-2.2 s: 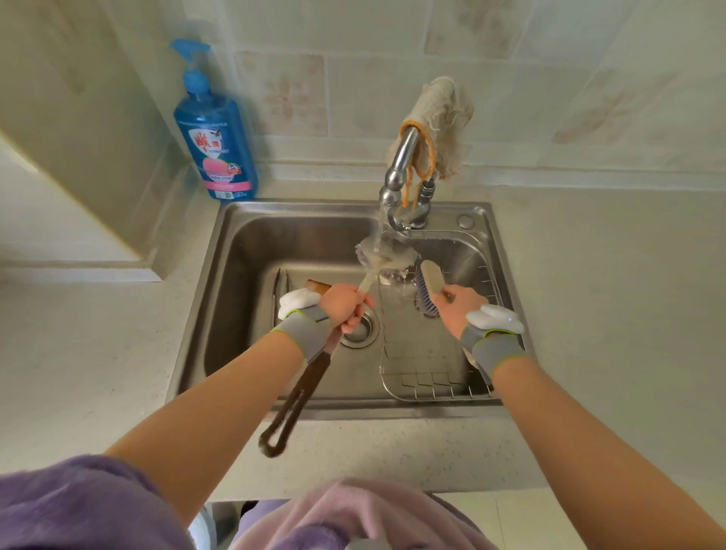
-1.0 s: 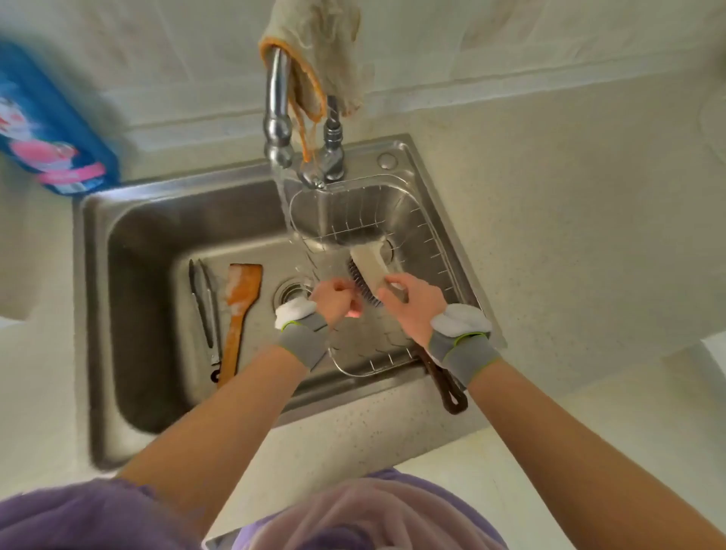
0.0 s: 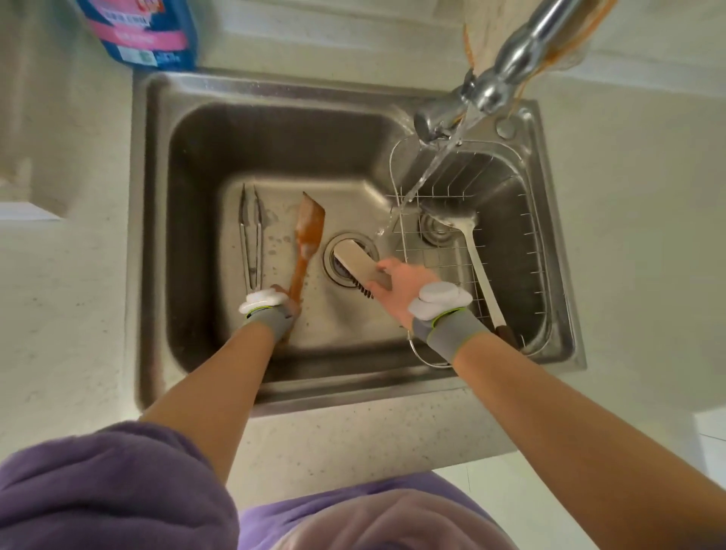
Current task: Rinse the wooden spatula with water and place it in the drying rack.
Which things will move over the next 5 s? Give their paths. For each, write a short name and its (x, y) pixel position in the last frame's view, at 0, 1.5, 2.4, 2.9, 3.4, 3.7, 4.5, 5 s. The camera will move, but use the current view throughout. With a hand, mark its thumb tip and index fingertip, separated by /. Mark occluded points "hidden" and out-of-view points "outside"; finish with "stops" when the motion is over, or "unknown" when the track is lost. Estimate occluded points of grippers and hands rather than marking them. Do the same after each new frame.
orange wooden spatula: (303, 259) (432, 241) (422, 347) (414, 321) (426, 308) (423, 306) (423, 319) (408, 360)
beige scrub brush: (361, 268) (444, 244) (444, 289) (449, 279) (451, 256) (405, 258) (400, 232) (418, 217)
left hand: (298, 312)/(279, 301) (396, 229)/(417, 233) (357, 300)/(379, 322) (386, 319)/(376, 297) (390, 309)/(384, 293) (372, 301)/(364, 302) (357, 302)/(349, 300) (343, 310)/(339, 313)
right hand: (368, 277)/(377, 263) (456, 246)/(447, 258) (456, 295)/(449, 306) (458, 287)/(452, 293) (459, 268)/(463, 261) (422, 276)/(416, 244) (414, 255)/(410, 234) (427, 236)/(426, 211)

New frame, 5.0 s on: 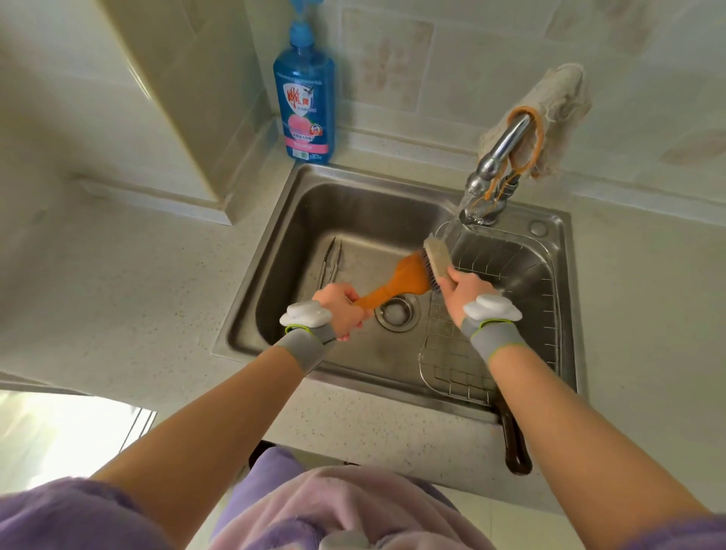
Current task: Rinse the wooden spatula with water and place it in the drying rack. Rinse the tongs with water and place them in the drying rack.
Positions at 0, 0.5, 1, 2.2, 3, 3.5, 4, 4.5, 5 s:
orange wooden spatula: (382, 294) (372, 297) (373, 292) (394, 283) (390, 226) (381, 254) (417, 280) (451, 323) (452, 345)
beige scrub brush: (439, 264) (404, 280) (438, 266) (450, 247) (435, 270) (454, 254) (492, 286) (497, 316) (424, 298)
left hand: (370, 309)/(366, 308) (356, 309)/(343, 292) (365, 300)/(354, 284) (389, 299)/(379, 292) (404, 239)/(411, 237) (414, 263)/(417, 259) (430, 289)/(437, 293) (459, 336)/(454, 321) (384, 316)/(384, 317)
right hand: (441, 276)/(448, 264) (408, 296)/(415, 276) (436, 282)/(442, 272) (451, 261)/(458, 248) (440, 280)/(442, 269) (456, 266)/(463, 255) (493, 297)/(504, 283) (498, 330)/(511, 315) (430, 312)/(439, 297)

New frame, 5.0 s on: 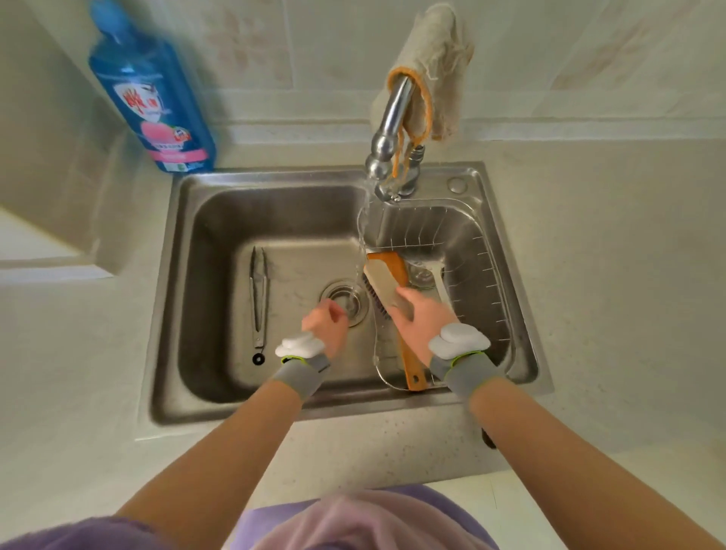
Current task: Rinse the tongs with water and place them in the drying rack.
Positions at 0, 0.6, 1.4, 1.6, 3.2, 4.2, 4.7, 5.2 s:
metal tongs: (260, 303) (266, 273) (344, 249) (374, 229) (332, 307) (411, 235) (427, 267) (491, 269)
beige scrub brush: (385, 288) (344, 301) (403, 253) (418, 238) (395, 252) (400, 210) (405, 182) (527, 238)
left hand: (346, 314)/(347, 313) (286, 313)/(255, 301) (367, 249)/(373, 258) (379, 228)/(389, 235) (317, 315)/(315, 303) (373, 258)/(392, 254) (376, 279)/(378, 286) (462, 316)/(430, 292)
right hand: (394, 303)/(401, 281) (350, 312)/(359, 295) (402, 260)/(418, 254) (421, 248)/(434, 243) (396, 266)/(406, 253) (425, 219)/(408, 192) (432, 184)/(418, 174) (540, 252)/(537, 259)

